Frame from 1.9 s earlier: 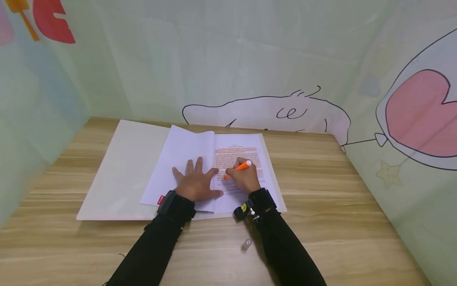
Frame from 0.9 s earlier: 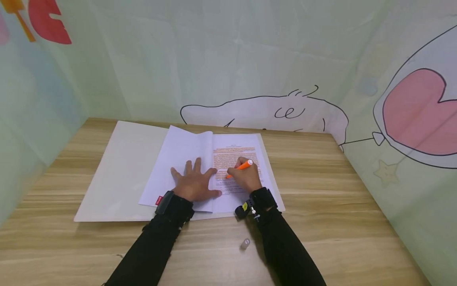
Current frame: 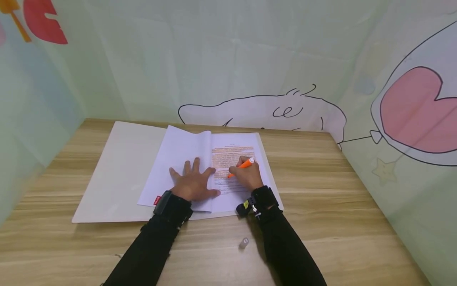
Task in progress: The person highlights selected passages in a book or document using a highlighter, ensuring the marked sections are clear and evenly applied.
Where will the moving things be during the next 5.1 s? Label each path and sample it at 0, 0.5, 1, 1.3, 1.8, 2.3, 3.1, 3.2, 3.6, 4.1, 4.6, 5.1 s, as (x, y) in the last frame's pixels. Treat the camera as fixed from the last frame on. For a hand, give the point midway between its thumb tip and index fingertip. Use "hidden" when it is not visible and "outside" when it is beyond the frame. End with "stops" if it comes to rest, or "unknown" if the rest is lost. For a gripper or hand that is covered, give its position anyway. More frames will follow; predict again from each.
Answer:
orange highlighter: (243, 166) (244, 166) (247, 166) (248, 166) (249, 165) (251, 165) (254, 165) (254, 165) (256, 165) (257, 165) (259, 164) (261, 164)
right hand: (226, 169) (228, 169) (230, 169) (231, 169) (233, 169) (234, 169) (238, 168) (238, 168) (239, 168) (241, 168) (243, 168) (245, 167)

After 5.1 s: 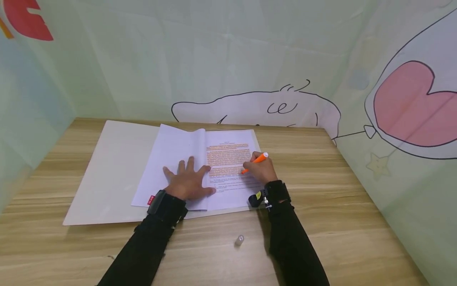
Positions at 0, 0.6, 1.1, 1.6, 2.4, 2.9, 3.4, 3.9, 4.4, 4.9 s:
orange highlighter: (256, 161) (259, 161) (261, 161) (262, 161) (265, 161) (269, 160) (278, 158) (247, 157) (226, 166) (226, 166)
right hand: (240, 165) (242, 165) (245, 165) (247, 164) (249, 164) (253, 164) (258, 159) (229, 160) (211, 168) (210, 169)

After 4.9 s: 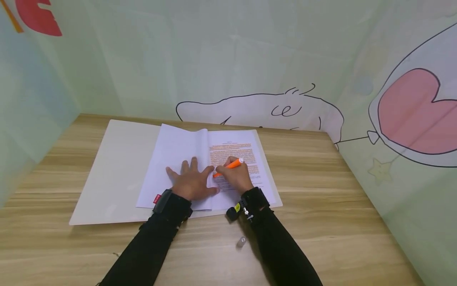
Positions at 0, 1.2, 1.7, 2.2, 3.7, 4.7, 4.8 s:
orange highlighter: (230, 167) (230, 168) (232, 168) (232, 167) (239, 166) (244, 166) (243, 166)
right hand: (214, 169) (214, 170) (216, 170) (217, 170) (223, 169) (227, 169) (227, 169)

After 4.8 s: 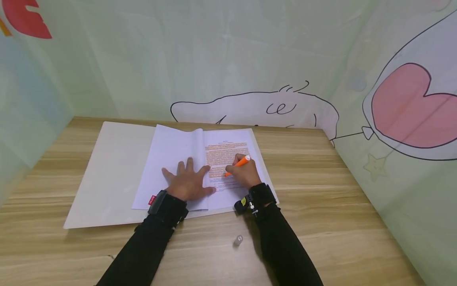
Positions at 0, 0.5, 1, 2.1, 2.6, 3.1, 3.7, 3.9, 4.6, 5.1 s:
orange highlighter: (239, 165) (240, 165) (243, 164) (246, 164) (248, 163) (251, 163) (253, 162) (254, 162) (257, 162) (260, 161)
right hand: (223, 168) (225, 168) (227, 167) (231, 167) (233, 167) (235, 167) (238, 166) (238, 166) (242, 165) (244, 165)

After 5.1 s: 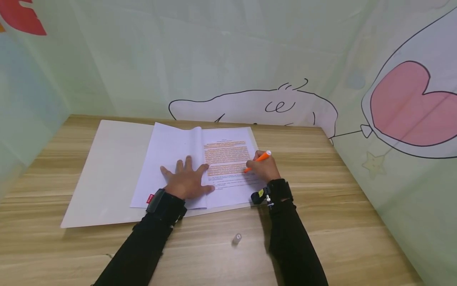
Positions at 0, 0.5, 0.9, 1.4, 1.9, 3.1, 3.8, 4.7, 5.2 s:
orange highlighter: (259, 160) (265, 160) (258, 158) (228, 165) (226, 166) (224, 169) (225, 168) (229, 167) (230, 166)
right hand: (243, 164) (247, 163) (239, 161) (211, 168) (209, 169) (208, 171) (211, 171) (214, 171) (215, 170)

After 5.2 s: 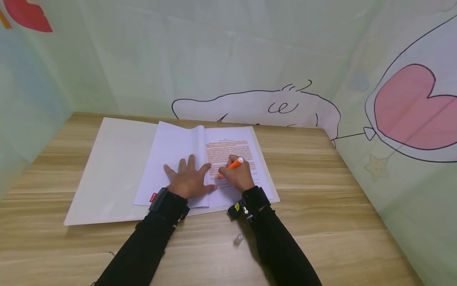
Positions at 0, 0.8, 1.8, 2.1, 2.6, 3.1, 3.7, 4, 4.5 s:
orange highlighter: (232, 166) (236, 166) (240, 165) (241, 164) (243, 164) (245, 163) (246, 164) stops
right hand: (217, 170) (221, 169) (224, 168) (225, 168) (227, 168) (229, 168) (231, 168) stops

